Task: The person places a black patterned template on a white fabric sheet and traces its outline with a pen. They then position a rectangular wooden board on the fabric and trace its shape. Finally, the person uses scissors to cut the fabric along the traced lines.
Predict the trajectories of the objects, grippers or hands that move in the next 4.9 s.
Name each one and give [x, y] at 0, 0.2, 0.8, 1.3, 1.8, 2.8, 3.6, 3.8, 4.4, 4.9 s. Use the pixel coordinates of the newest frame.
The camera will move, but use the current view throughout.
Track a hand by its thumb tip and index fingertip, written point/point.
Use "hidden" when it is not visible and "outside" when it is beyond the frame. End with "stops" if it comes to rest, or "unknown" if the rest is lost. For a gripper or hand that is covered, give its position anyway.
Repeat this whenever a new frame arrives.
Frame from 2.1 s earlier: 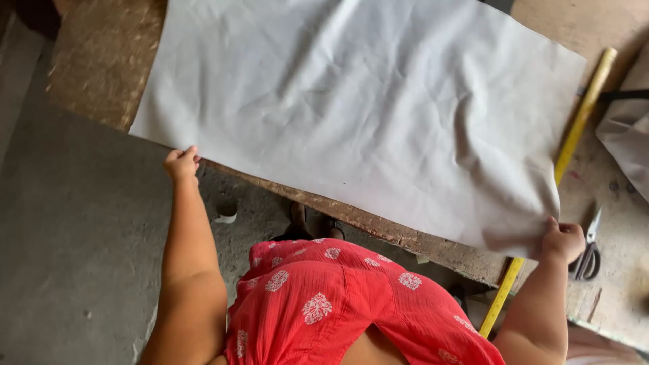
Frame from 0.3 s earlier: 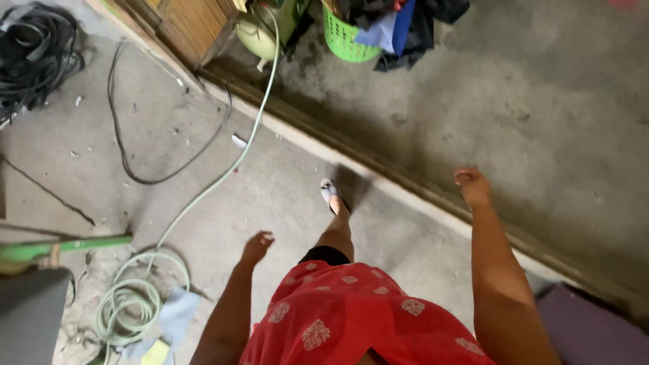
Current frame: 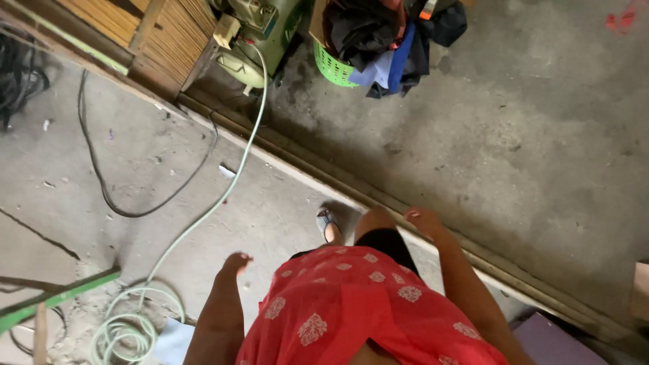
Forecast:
black crescent-shaped patterned template: hidden hidden hidden outside [353, 27] outside outside outside outside outside
stack of black patterned templates: hidden hidden hidden outside [347, 60] outside outside outside outside outside
left hand: [261, 256]/[251, 259] [253, 174]/[247, 172] [285, 101]/[284, 103] [285, 99]/[283, 106] [322, 11]/[339, 23] outside outside outside outside outside
right hand: [406, 214]/[403, 210] [410, 138]/[411, 137] [335, 3]/outside outside [382, 52]/[380, 32] outside outside outside outside outside

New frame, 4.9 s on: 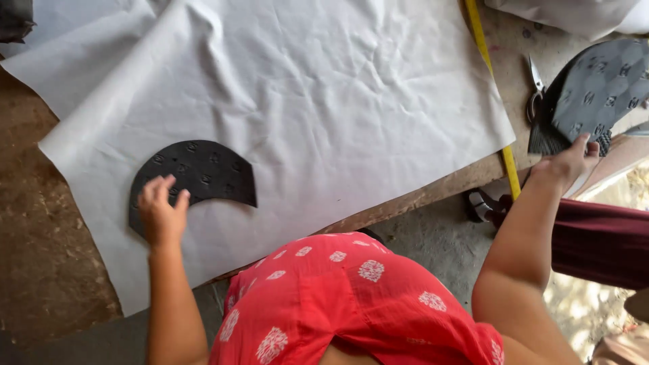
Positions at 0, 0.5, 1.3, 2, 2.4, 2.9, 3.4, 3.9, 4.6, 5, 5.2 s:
black crescent-shaped patterned template: [193, 172] [175, 175] [175, 175] [171, 186] [157, 225] [154, 228] [152, 229] [161, 224] [154, 227] stops
stack of black patterned templates: [593, 96] [547, 94] stops
black and silver pen: hidden [497, 86] [376, 136] [250, 187] [243, 228] [234, 223] [235, 222] [234, 222] [145, 301] [121, 313] [118, 315]
left hand: [186, 191]/[172, 176] [231, 227]/[208, 213] [181, 265]/[174, 258] [141, 228]/[129, 216] [122, 268]/[113, 256] [115, 270]/[107, 259] [104, 273]/[100, 260] [126, 270]/[156, 245] [124, 288]/[158, 242] [128, 272]/[160, 240] [127, 260]/[160, 240]
right hand: [581, 135]/[590, 144] [488, 115]/[496, 112] unknown

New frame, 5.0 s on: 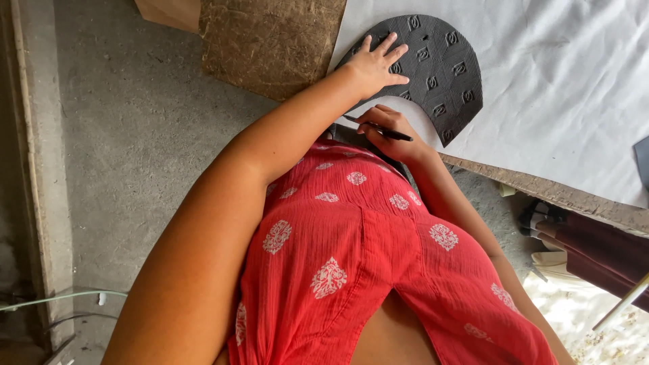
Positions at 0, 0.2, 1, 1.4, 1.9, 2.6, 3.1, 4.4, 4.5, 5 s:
black crescent-shaped patterned template: [421, 61] [424, 62] [427, 62] [445, 65] outside hidden hidden hidden hidden hidden
black and silver pen: [378, 128] [377, 127] [482, 111] [494, 102] outside outside outside outside outside outside
rectangular plywood board with rounded corners: [170, 14] [170, 14] [170, 14] [170, 14] [170, 14] [170, 14] outside outside outside [7, 38]
left hand: [356, 87]/[408, 79] [368, 74]/[409, 79] [352, 96]/[406, 82] [356, 85]/[398, 52] [339, 83]/[345, 60] outside outside outside outside outside
right hand: [368, 127]/[359, 126] [366, 124]/[357, 126] [473, 97]/[481, 98] [479, 93]/[494, 96] outside outside outside outside outside outside

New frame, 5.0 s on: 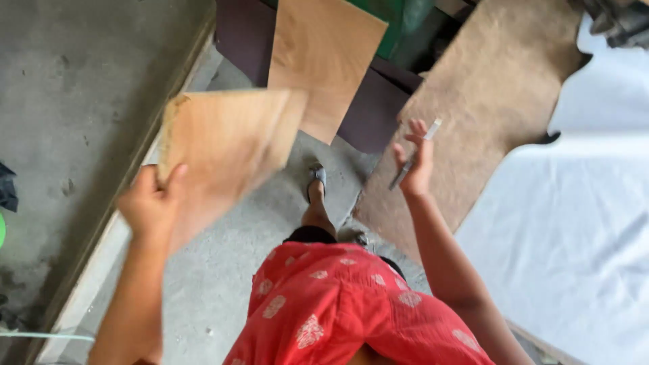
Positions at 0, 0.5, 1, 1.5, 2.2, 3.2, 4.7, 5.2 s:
white fabric sheet with dark backing: [573, 243] [573, 243] [573, 243] [573, 243] outside outside stops
black and silver pen: [416, 154] [568, 187] outside outside outside outside outside outside
rectangular plywood board with rounded corners: [223, 152] [291, 364] [600, 304] outside [589, 258] [641, 271] [629, 236] [634, 243]
left hand: [185, 168]/[164, 183] outside [468, 224]/[457, 228] [543, 206]/[511, 211] [599, 100]/[563, 96] [509, 192]/[501, 181] [497, 180]/[508, 161] [497, 185]/[511, 174]
right hand: [396, 144]/[409, 135] [560, 163]/[585, 150] outside outside outside outside outside outside

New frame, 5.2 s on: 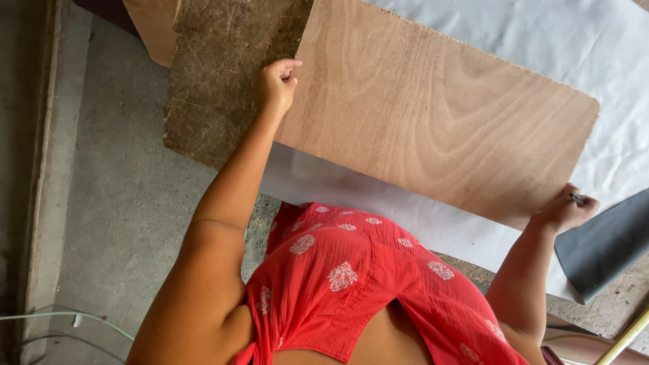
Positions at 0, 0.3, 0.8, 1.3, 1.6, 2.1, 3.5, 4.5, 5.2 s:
black and silver pen: [577, 199] [578, 210] [579, 224] [614, 230] [589, 233] [562, 221] [574, 199] [535, 234] [556, 205]
rectangular plywood board with rounded corners: [434, 114] [436, 121] [439, 123] [458, 117] [439, 133] [417, 131] [435, 124] [417, 121] [422, 119]
left hand: [293, 80]/[301, 64] [287, 94]/[296, 77] [289, 94]/[297, 82] [286, 82]/[299, 74] [284, 111]/[292, 101] [280, 111]/[286, 101] [304, 93]/[295, 73] [296, 88]/[288, 70] [297, 86]/[290, 70]
right hand: [572, 197]/[578, 203] [581, 210]/[583, 221] [581, 218]/[579, 222] [612, 218]/[612, 226] [591, 225]/[586, 231] [559, 213]/[563, 223] [563, 183]/[579, 197] [523, 219]/[532, 226] [543, 187]/[558, 206]

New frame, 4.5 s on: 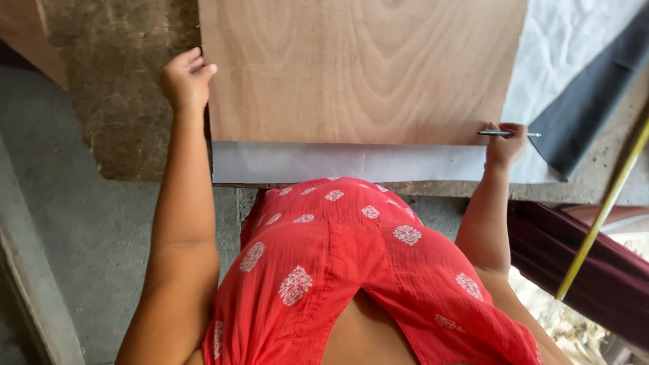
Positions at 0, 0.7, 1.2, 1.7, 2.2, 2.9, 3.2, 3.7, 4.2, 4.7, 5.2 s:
white fabric sheet with dark backing: [396, 162] [396, 162] [396, 162] [410, 159] [412, 158] [394, 171] outside stops
black and silver pen: [507, 133] [519, 96] [542, 116] [571, 169] [579, 179] [528, 203] [543, 213] [501, 110] [518, 100] [546, 92] [589, 87]
rectangular plywood board with rounded corners: [360, 59] [363, 54] [347, 67] [347, 67] [347, 67] [347, 67] [347, 67] [353, 71] [364, 67] [380, 56] [419, 23]
left hand: [215, 66]/[198, 48] [214, 62]/[199, 46] [190, 85]/[180, 70] [218, 154]/[200, 154] [220, 155]/[207, 155] [189, 155]/[188, 159] [161, 144]/[162, 138] [193, 58]/[181, 42] [196, 58]/[195, 44] [186, 37]/[191, 25] outside
right hand: [492, 122]/[502, 125] [502, 83]/[521, 97] [535, 101]/[543, 110] [560, 167]/[578, 165] [559, 158]/[579, 177] [517, 198]/[534, 202] [532, 197]/[542, 209] [486, 95]/[497, 102] [504, 87]/[522, 97] [530, 76]/[550, 90] [605, 83]/[600, 66]

